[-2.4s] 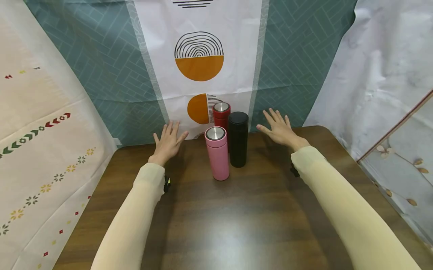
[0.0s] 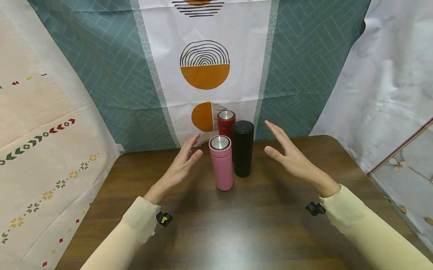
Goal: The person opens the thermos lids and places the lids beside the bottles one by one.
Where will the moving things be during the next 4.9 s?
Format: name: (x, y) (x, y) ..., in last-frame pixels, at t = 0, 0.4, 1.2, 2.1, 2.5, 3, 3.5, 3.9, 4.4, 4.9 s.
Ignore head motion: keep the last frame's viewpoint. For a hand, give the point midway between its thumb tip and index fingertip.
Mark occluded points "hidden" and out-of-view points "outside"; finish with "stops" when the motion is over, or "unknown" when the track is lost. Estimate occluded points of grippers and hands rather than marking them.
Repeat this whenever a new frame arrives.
pink thermos lid with steel top: (220, 145) (220, 145) (220, 145) (220, 145) (220, 145) (220, 145) (220, 145) (220, 146) (224, 144) (228, 141)
left hand: (199, 142) (202, 145) (210, 150) (215, 155) (217, 156) (220, 158) (223, 161) (223, 161) (226, 161) (230, 160)
right hand: (264, 136) (261, 138) (255, 143) (246, 147) (242, 147) (240, 148) (237, 151) (236, 150) (238, 146) (238, 139)

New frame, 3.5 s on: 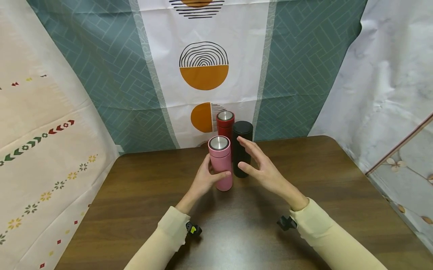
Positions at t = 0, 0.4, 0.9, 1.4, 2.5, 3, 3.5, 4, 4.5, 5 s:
pink thermos lid with steel top: (219, 146) (219, 146) (224, 144) (227, 141) (229, 140) (230, 140) (228, 139) (229, 140) (228, 138) (226, 138)
left hand: (222, 161) (222, 161) (226, 161) (229, 160) (230, 159) (231, 159) (231, 159) (232, 162) (230, 161) (230, 160)
right hand: (236, 151) (235, 150) (237, 146) (237, 139) (227, 139) (224, 141) (222, 139) (222, 141) (223, 138) (222, 137)

